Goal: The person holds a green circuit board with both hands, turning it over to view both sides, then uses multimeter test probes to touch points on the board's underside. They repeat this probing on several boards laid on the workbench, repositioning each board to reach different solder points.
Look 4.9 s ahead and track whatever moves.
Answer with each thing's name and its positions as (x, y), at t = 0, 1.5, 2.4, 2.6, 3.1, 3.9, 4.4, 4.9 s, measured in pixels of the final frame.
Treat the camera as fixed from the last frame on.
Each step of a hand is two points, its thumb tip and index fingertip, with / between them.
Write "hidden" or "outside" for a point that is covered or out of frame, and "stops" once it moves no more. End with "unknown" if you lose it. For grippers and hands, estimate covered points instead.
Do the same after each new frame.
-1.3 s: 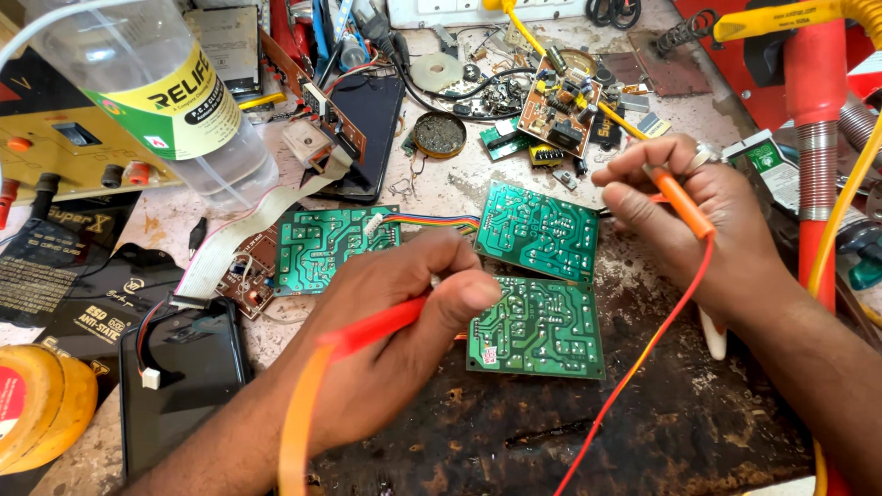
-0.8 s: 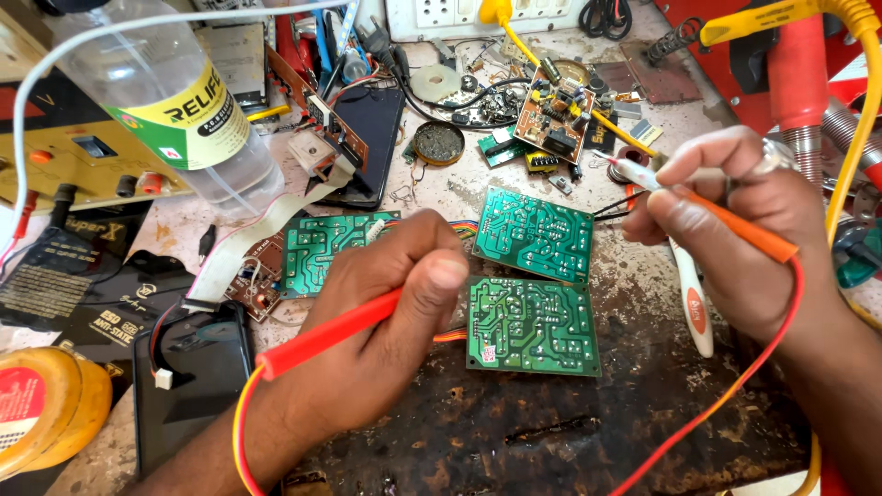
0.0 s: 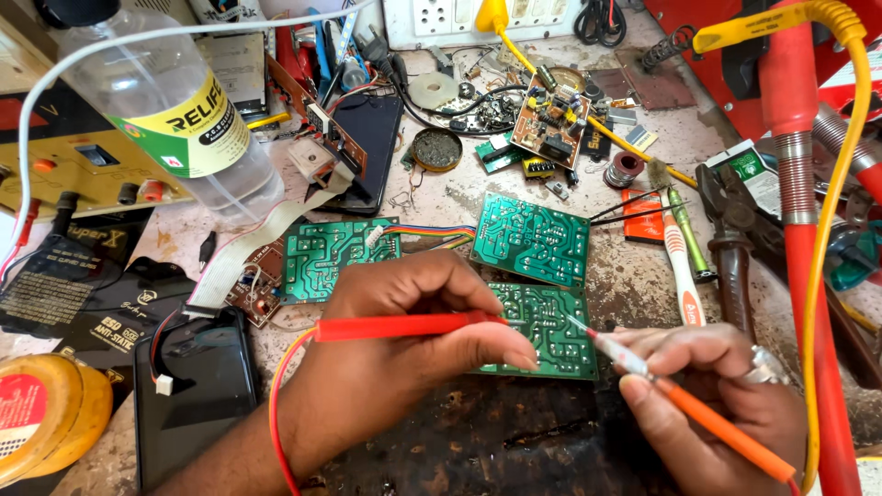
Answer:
red multimeter test probe: (408, 327) (466, 241) (473, 250) (475, 303) (471, 312) (467, 309) (435, 253) (450, 275)
orange multimeter test probe: (689, 405) (621, 309) (674, 319) (711, 444) (665, 429) (671, 428) (709, 400) (711, 404)
left hand: (522, 352)/(489, 337) (515, 271)/(500, 254) (527, 285)/(507, 263) (529, 352)/(510, 327) (514, 362)/(512, 334) (512, 358)/(511, 334) (499, 275)/(494, 256) (518, 308)/(503, 299)
right hand: (634, 382)/(656, 364) (586, 315)/(591, 293) (633, 322)/(635, 298) (626, 409)/(627, 378) (598, 415)/(594, 388) (603, 412)/(603, 386) (638, 378)/(648, 352) (643, 372)/(638, 345)

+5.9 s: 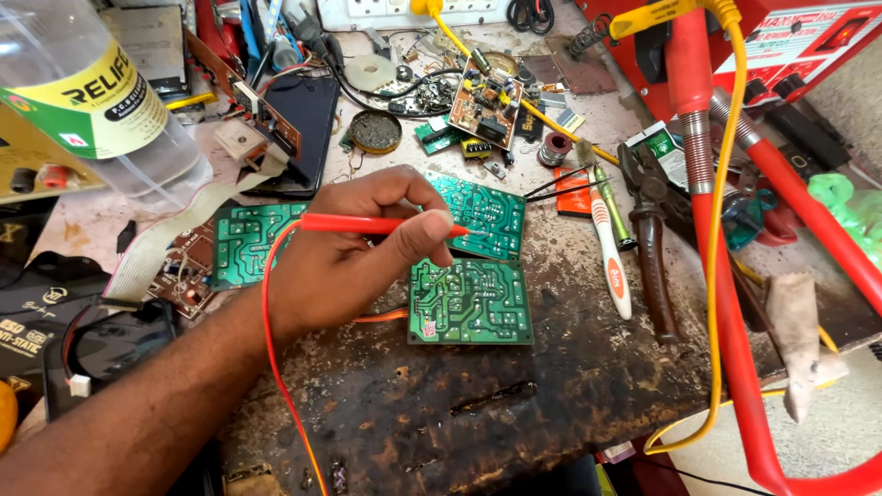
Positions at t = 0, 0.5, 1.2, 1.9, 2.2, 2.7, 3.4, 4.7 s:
red multimeter test probe: (379, 226) (377, 224) (430, 260) (411, 253) (391, 238) (372, 222) (398, 237) (327, 316)
orange multimeter test probe: hidden hidden (675, 335) (629, 334) (635, 332) (635, 312) (646, 306) (651, 318)
left hand: (437, 226)/(440, 238) (439, 225)/(441, 235) (476, 298)/(488, 262) (468, 270)/(466, 257) (450, 249)/(450, 235) (436, 221)/(437, 201) (464, 253)/(460, 243) (392, 320)/(393, 297)
right hand: outside/(468, 488) outside/(473, 491) (610, 320)/(613, 298) (562, 323)/(568, 311) (570, 319)/(576, 305) (589, 307)/(589, 275) (610, 303)/(599, 280) (614, 320)/(604, 307)

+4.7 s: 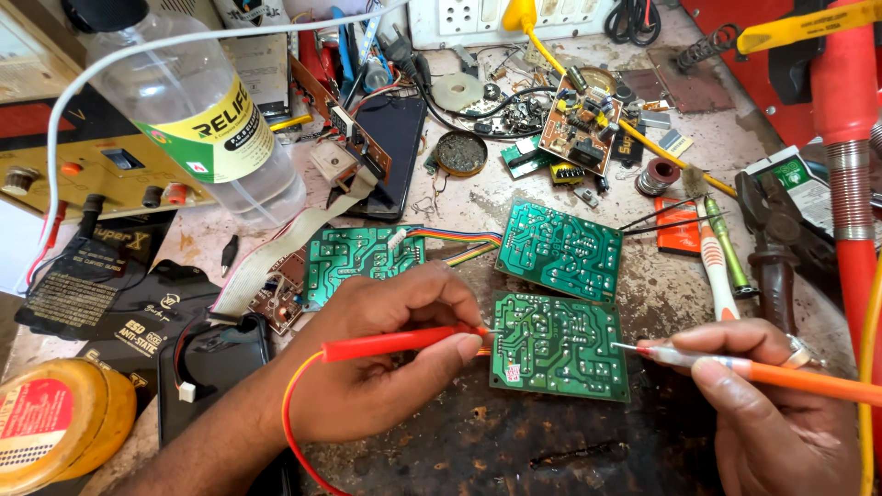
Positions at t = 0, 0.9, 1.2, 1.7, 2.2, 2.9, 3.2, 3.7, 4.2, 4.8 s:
orange multimeter test probe: (761, 373) (761, 376) (766, 381) (700, 406) (729, 406) (711, 384) (709, 389) (670, 423) (663, 429) (633, 349)
left hand: (467, 353)/(469, 327) (468, 356)/(469, 335) (471, 358)/(469, 340) (476, 359)/(470, 340) (474, 358)/(472, 337) (476, 354)/(477, 333) (476, 355)/(477, 336) (478, 368)/(475, 350) (477, 362)/(474, 347) (474, 355)/(471, 337)
right hand: (711, 369)/(699, 353) (711, 374)/(698, 352) (707, 377)/(697, 357) (638, 381)/(661, 365) (673, 380)/(690, 370) (670, 373)/(671, 341) (669, 381)/(674, 355) (627, 411)/(636, 388) (619, 417)/(622, 399) (640, 371)/(636, 333)

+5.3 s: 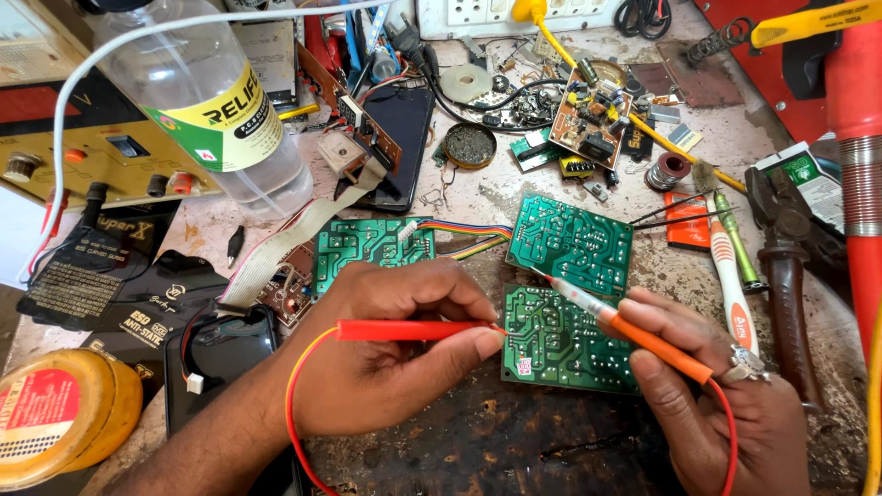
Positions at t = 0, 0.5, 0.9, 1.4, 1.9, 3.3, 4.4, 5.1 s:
red multimeter test probe: (415, 331) (417, 332) (429, 344) (438, 351) (433, 348) (430, 347) (425, 348) (423, 340)
orange multimeter test probe: (627, 329) (625, 322) (696, 381) (682, 359) (664, 344) (641, 298) (617, 282) (667, 280)
left hand: (485, 346)/(482, 329) (487, 349)/(480, 334) (492, 370)/(481, 355) (500, 380)/(488, 359) (496, 376)/(488, 355) (490, 370)/(483, 354) (487, 371)/(480, 356) (489, 358)/(482, 338)
right hand: (643, 356)/(633, 312) (645, 356)/(636, 306) (738, 396)/(702, 374) (718, 380)/(690, 347) (696, 366)/(676, 324) (666, 345)/(669, 299) (639, 326)/(639, 279) (687, 319)/(690, 276)

